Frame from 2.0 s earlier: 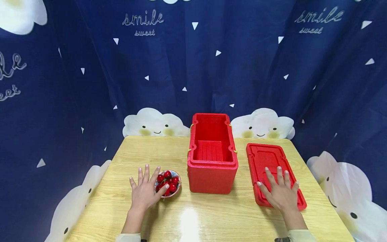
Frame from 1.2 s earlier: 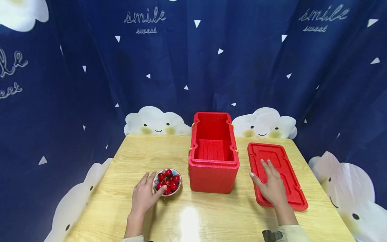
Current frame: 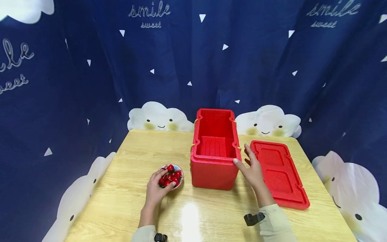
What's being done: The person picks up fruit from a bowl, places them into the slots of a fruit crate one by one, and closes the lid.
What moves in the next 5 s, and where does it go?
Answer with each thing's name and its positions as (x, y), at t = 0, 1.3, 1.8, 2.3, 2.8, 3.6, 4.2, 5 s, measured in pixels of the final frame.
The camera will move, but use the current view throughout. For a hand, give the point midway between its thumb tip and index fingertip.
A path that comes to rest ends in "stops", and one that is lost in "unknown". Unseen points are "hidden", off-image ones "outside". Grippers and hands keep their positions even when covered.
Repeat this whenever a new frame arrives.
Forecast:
dark red cherry: (171, 168) (171, 168) (171, 168) (171, 168) (171, 168) (174, 171) (177, 166) (183, 160)
left hand: (173, 177) (178, 180) (178, 181) (177, 180) (177, 180) (178, 172) (179, 166) (185, 159)
right hand: (241, 152) (231, 151) stops

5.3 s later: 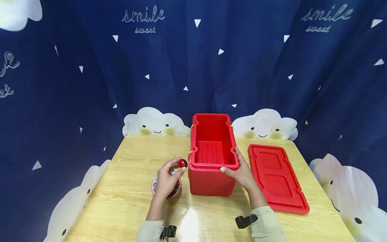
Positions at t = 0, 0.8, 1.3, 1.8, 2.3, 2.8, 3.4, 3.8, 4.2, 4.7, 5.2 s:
dark red cherry: (183, 163) (185, 158) (192, 154) (196, 150) (204, 143) (208, 140) (211, 140) (212, 139) (213, 140) (214, 141) (216, 143)
left hand: (185, 163) (188, 157) (194, 154) (199, 148) (206, 142) (211, 140) (213, 139) (214, 138) (215, 139) (217, 141) (219, 143)

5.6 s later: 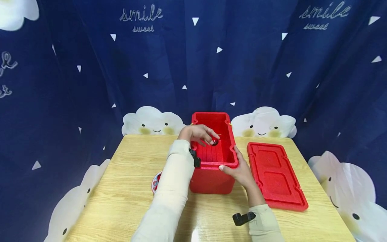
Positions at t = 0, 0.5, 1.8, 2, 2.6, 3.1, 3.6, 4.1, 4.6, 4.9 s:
left hand: (218, 141) (216, 140) (199, 150) (194, 155) (185, 169) (175, 178) (171, 179) (173, 179) stops

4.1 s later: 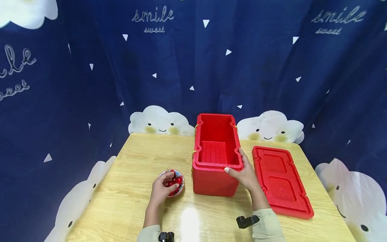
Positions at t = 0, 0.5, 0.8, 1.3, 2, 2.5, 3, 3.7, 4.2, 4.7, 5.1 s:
bright red cherry: (179, 181) (179, 181) (179, 181) (179, 180) (180, 176) (183, 168) (186, 162) (194, 151) (199, 143) (200, 135) (205, 133)
left hand: (178, 179) (180, 179) (180, 180) (182, 182) (183, 176) (185, 168) (188, 162) (196, 151) (201, 143) (202, 135) (207, 133)

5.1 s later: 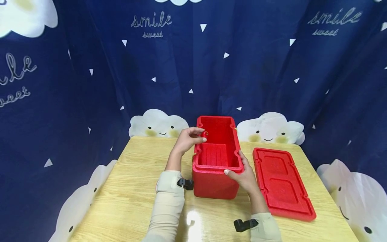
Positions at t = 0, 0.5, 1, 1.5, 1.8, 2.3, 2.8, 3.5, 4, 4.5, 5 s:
bright red cherry: (204, 135) (211, 136) (214, 138) (216, 139) (218, 143) (217, 145) hidden hidden hidden hidden hidden
left hand: (206, 135) (213, 136) (215, 139) (218, 140) (220, 143) (219, 143) (219, 145) (215, 150) (214, 153) (209, 155) (203, 161)

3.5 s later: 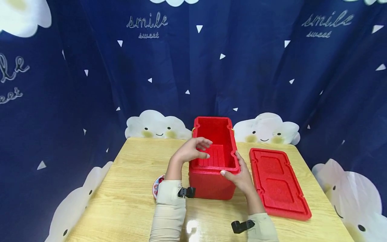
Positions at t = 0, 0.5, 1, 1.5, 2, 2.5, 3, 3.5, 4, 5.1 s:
left hand: (212, 150) (210, 153) (205, 156) (199, 161) (189, 168) (174, 175) (168, 180) (165, 181) (168, 177) (173, 177)

